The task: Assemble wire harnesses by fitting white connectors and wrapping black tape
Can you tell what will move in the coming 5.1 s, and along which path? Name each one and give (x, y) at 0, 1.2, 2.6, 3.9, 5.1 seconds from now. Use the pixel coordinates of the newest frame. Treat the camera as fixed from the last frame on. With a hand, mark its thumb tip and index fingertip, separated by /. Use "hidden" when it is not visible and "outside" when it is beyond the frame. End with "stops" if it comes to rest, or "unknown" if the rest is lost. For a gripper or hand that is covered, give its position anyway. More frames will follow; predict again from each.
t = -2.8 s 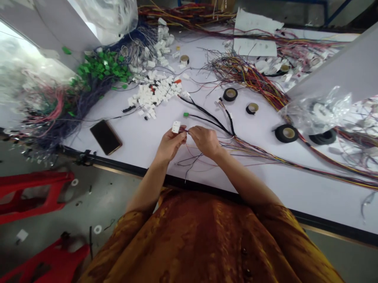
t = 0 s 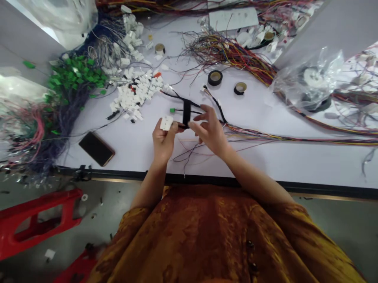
branched multicolor wire harness: (226, 125) (229, 127) (248, 131) (261, 135) (242, 137)
large black tape roll: (187, 112) (194, 124) (225, 116) (223, 120) (235, 132)
left hand: (177, 122)/(177, 124) (190, 120)/(193, 123) (222, 141)/(221, 139) (228, 135)/(220, 138) (225, 132)/(220, 129)
right hand: (187, 127)/(192, 114) (205, 142)/(204, 133) (216, 123)/(217, 120) (222, 120)/(225, 116) (234, 134)/(243, 114)

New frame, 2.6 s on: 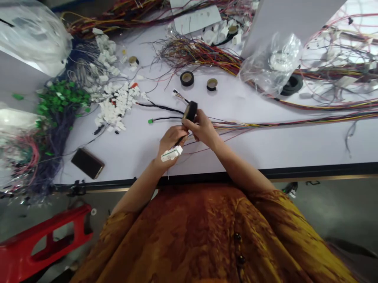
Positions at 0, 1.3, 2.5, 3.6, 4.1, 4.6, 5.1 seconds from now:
branched multicolor wire harness: (213, 124) (226, 127) (217, 131) (203, 123) (203, 122) (203, 123) (202, 125)
large black tape roll: (190, 113) (191, 117) (206, 127) hidden (240, 106) stops
left hand: (188, 138)/(190, 136) (190, 132)/(189, 135) (198, 128)/(195, 127) (192, 127)/(190, 129) (187, 121)/(186, 129) (173, 157)/(180, 149) (156, 154)/(161, 151)
right hand: (184, 122)/(187, 118) (191, 118)/(196, 113) (206, 130)/(214, 109) unknown

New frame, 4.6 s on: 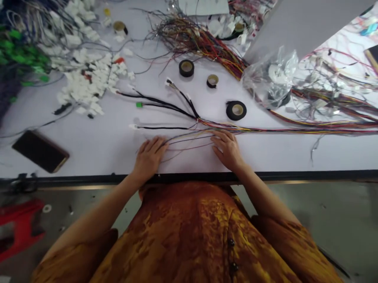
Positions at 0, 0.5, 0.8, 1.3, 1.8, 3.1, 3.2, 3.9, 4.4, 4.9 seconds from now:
branched multicolor wire harness: (199, 120) (198, 123) (197, 121) (195, 119) (185, 117) (180, 117) (178, 118) (171, 115) (179, 118) (183, 124)
small white plastic connector: hidden hidden hidden hidden hidden hidden hidden (60, 83) (84, 85) (128, 164)
left hand: (163, 153)/(171, 145) (142, 148)/(149, 145) (138, 145)/(144, 140) (111, 133)/(117, 128) (87, 112)/(87, 109) outside outside (51, 90)/(63, 86) (93, 92)/(88, 87) (128, 162)/(130, 156)
right hand: (213, 145)/(210, 139) (209, 146)/(207, 140) (201, 142)/(198, 138) (169, 155)/(170, 157) (141, 166)/(143, 169) (154, 148)/(160, 151) (153, 148)/(158, 151) (150, 150)/(158, 151) (146, 150)/(152, 151) (145, 155)/(154, 155)

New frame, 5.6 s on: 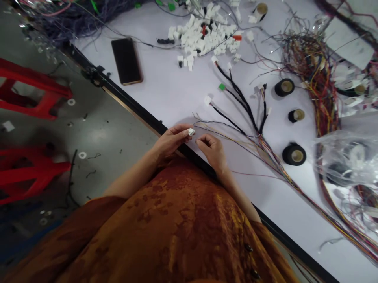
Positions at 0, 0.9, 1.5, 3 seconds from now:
left hand: (191, 132)/(191, 129) (195, 138)/(195, 134) (196, 141)/(194, 138) (191, 135)/(190, 133)
right hand: (197, 141)/(198, 146) (197, 143)/(199, 148) (196, 144)/(197, 148) (224, 110)/(225, 117)

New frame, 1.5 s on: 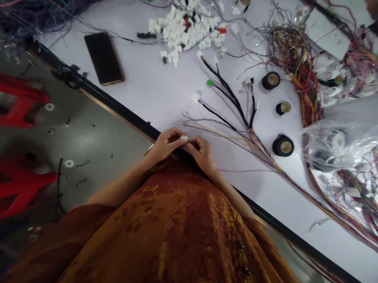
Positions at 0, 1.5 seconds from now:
left hand: (187, 141)/(185, 137) (182, 135)/(181, 133)
right hand: (188, 144)/(189, 148) (214, 107)/(215, 114)

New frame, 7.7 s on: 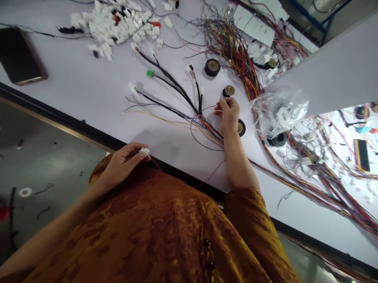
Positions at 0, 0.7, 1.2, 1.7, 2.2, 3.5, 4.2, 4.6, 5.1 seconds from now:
branched multicolor wire harness: (200, 116) (202, 119) (202, 121) (199, 123) (197, 122) (175, 106) (176, 108) stops
small white plastic connector: (145, 152) (152, 153) hidden hidden hidden (113, 111) (116, 113) (117, 115) (119, 118)
left hand: (147, 152)/(147, 149) (157, 153)/(155, 151) (176, 139)/(177, 142) (173, 148)/(173, 150) (174, 149)/(171, 152) (111, 109)/(119, 109) (114, 108)/(120, 112) (116, 110)/(120, 116) (119, 115)/(124, 117)
right hand: (221, 97)/(223, 102) (205, 95)/(207, 102) (174, 116)/(178, 121) (166, 125)/(171, 127) (166, 124)/(169, 126) (122, 112)/(126, 118) (126, 118)/(127, 123) (126, 120)/(128, 127) (128, 122)/(130, 129)

